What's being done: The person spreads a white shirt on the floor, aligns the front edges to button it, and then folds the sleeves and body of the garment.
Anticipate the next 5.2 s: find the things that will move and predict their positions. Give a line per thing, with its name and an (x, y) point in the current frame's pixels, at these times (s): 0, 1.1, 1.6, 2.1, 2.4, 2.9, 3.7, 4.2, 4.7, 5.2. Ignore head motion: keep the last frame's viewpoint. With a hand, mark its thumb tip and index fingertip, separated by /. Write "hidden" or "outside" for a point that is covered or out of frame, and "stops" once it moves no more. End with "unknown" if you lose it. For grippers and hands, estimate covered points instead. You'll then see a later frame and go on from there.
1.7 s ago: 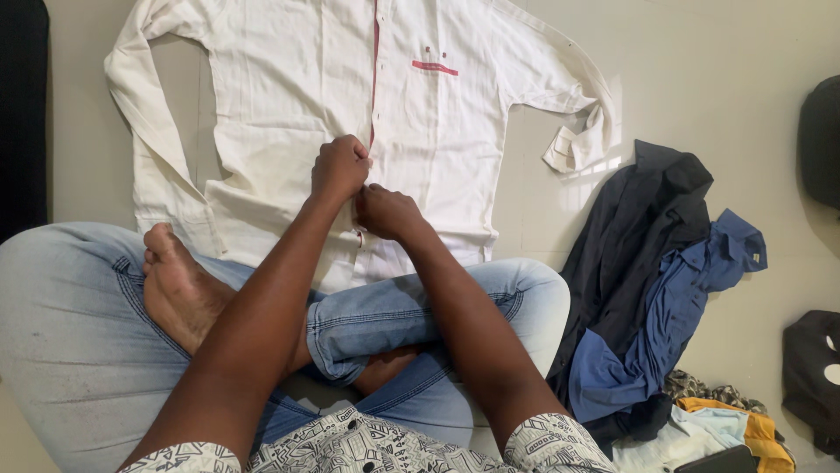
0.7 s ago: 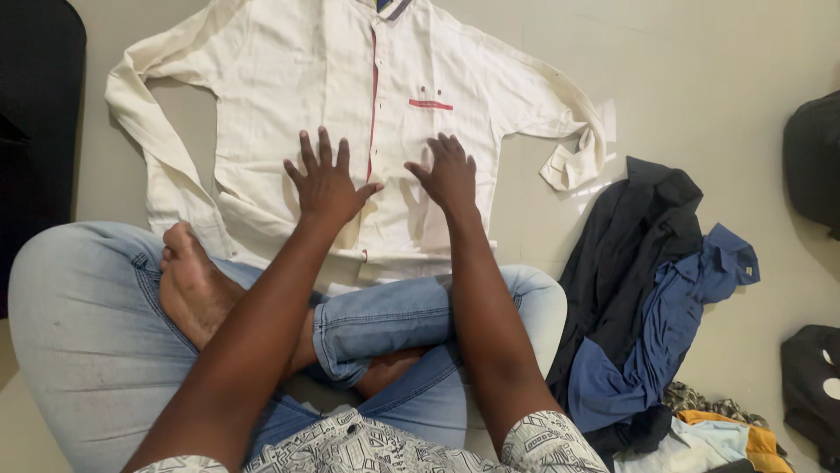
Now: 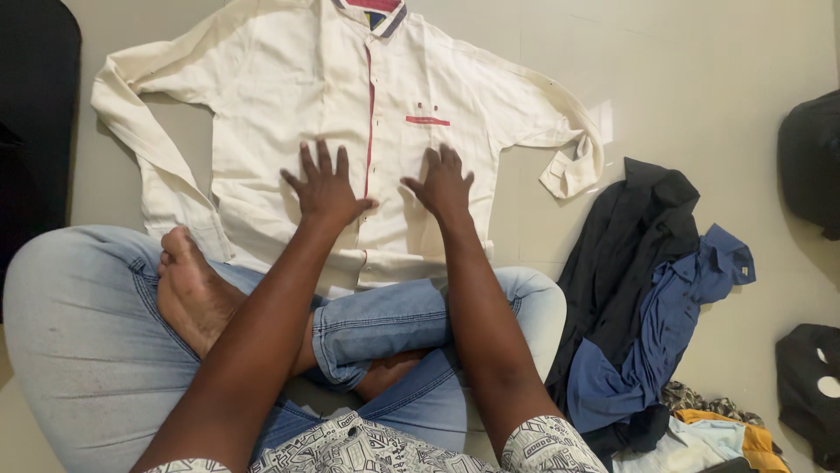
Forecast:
left hand: (376, 207)/(341, 145) (361, 164)/(356, 151) (364, 168)/(364, 165) (365, 167)/(368, 165) (368, 167)/(370, 164) (371, 168)/(367, 163) stops
right hand: (401, 186)/(428, 146) (377, 172)/(373, 162) (372, 169)/(382, 167) (387, 165)/(389, 160) (384, 166)/(382, 164) (388, 165)/(386, 162) (381, 168)/(376, 167) (386, 167)/(386, 157) (384, 167)/(388, 152) (386, 163)/(396, 151)

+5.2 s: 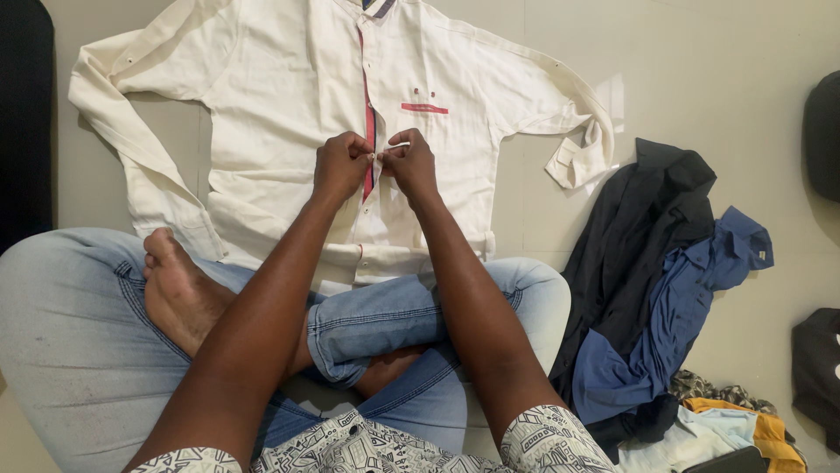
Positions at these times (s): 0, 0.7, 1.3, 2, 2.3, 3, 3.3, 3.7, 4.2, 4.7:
white long-sleeved shirt with red trim: (362, 133) (363, 132) (363, 131) (362, 132) (362, 132) (360, 131) (361, 132) (360, 135) (361, 135) (354, 157)
left hand: (370, 156)/(368, 152) (371, 154)/(369, 152) (371, 155)/(368, 151) (369, 148)/(366, 152) (369, 151)/(366, 152) (368, 152)/(361, 148) (365, 151)/(361, 149) (364, 155)/(359, 149) (367, 153)/(357, 147) (369, 188)/(320, 141)
right hand: (382, 156)/(392, 143) (382, 152)/(392, 143) (382, 150)/(391, 143) (379, 155)/(387, 146) (376, 156)/(384, 148) (376, 155)/(378, 151) (366, 188)/(379, 180) (365, 199)/(381, 190) (403, 148)/(426, 136) (398, 186)/(443, 149)

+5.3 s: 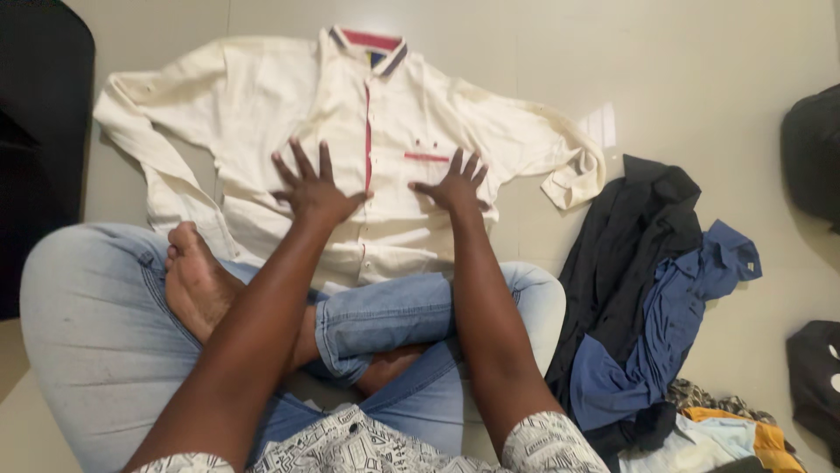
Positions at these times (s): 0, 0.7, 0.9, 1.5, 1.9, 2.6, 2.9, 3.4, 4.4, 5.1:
left hand: (373, 196)/(320, 140) (378, 211)/(335, 145) (369, 174)/(346, 145) (360, 161)/(361, 160) (366, 166)/(364, 163) (369, 166)/(365, 163) (368, 163)/(366, 163) (370, 161)/(361, 151) (367, 163)/(363, 158) (369, 162)/(367, 156)
right hand: (410, 187)/(463, 149) (408, 181)/(442, 149) (389, 171)/(402, 158) (374, 167)/(381, 156) (386, 163)/(381, 157) (379, 167)/(379, 162) (383, 165)/(378, 161) (375, 161)/(374, 167) (381, 165)/(379, 159) (384, 161)/(391, 148)

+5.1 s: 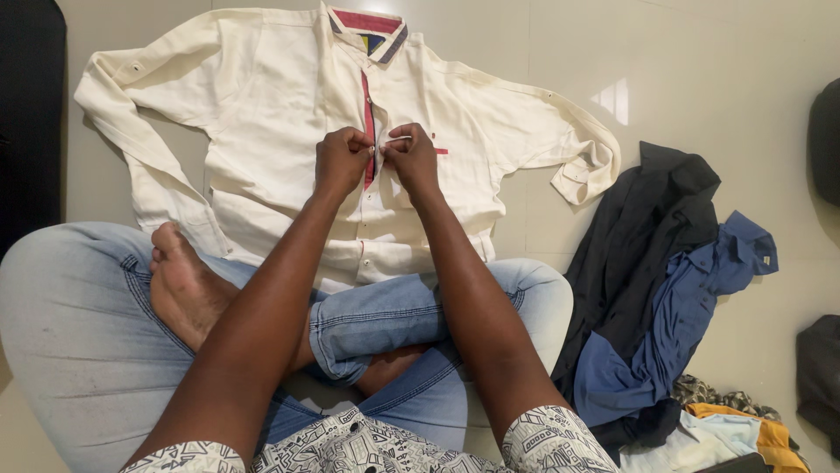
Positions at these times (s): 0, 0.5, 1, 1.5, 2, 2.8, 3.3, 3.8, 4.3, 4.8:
right hand: (384, 150)/(392, 137) (382, 150)/(390, 139) (381, 150)/(387, 140) (384, 149)/(387, 140) (381, 150)/(387, 140) (380, 149)/(385, 144) (379, 152)/(385, 148) (368, 184)/(389, 177) (364, 204)/(388, 180) (362, 207)/(386, 183)

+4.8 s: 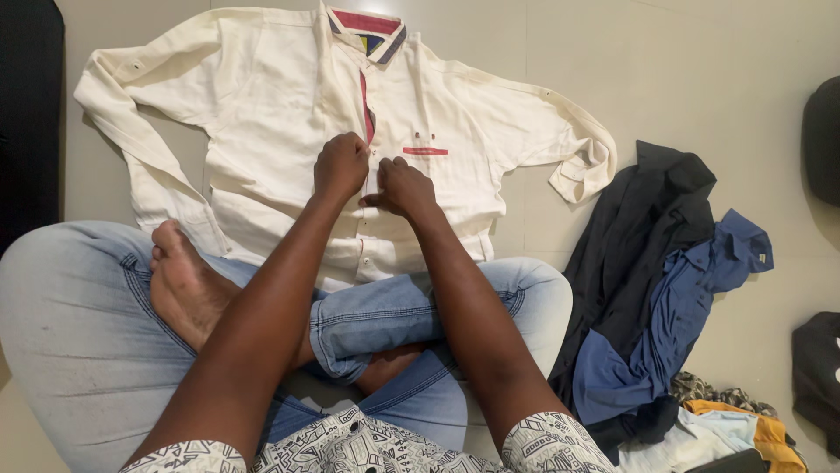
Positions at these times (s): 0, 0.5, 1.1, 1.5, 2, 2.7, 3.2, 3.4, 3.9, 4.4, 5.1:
white long-sleeved shirt with red trim: (361, 172) (357, 167) (354, 196) (355, 198) (350, 207) (357, 200) (359, 198) stops
left hand: (367, 150)/(362, 155) (380, 167)/(344, 114) (374, 188)/(342, 122) (374, 189)/(320, 122) (375, 205)/(332, 138) (367, 149)/(370, 147) (372, 151)/(371, 148) (369, 150)/(370, 146) (371, 151)/(369, 146) (373, 152)/(367, 148) (372, 142)/(369, 142)
right hand: (363, 207)/(386, 184) (403, 175)/(448, 118) (409, 179)/(434, 128) (412, 183)/(439, 125) (392, 206)/(408, 145) (367, 164)/(383, 145) (377, 160)/(385, 146) (381, 155)/(386, 142) (388, 154)/(384, 150) (393, 153)/(381, 137) (380, 137)/(381, 150)

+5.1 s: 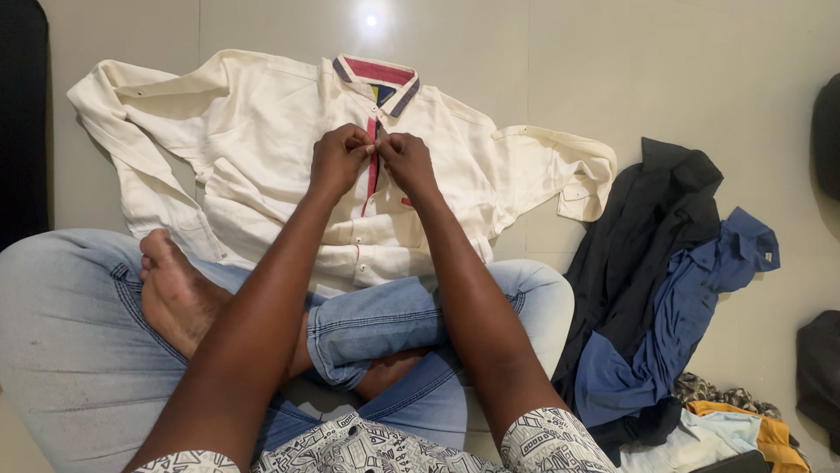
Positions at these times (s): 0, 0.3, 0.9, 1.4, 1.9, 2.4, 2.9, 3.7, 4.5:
right hand: (380, 142)/(381, 155) (379, 146)/(377, 153) (382, 151)/(386, 137) (380, 160)/(391, 134) (382, 150)/(399, 132) stops

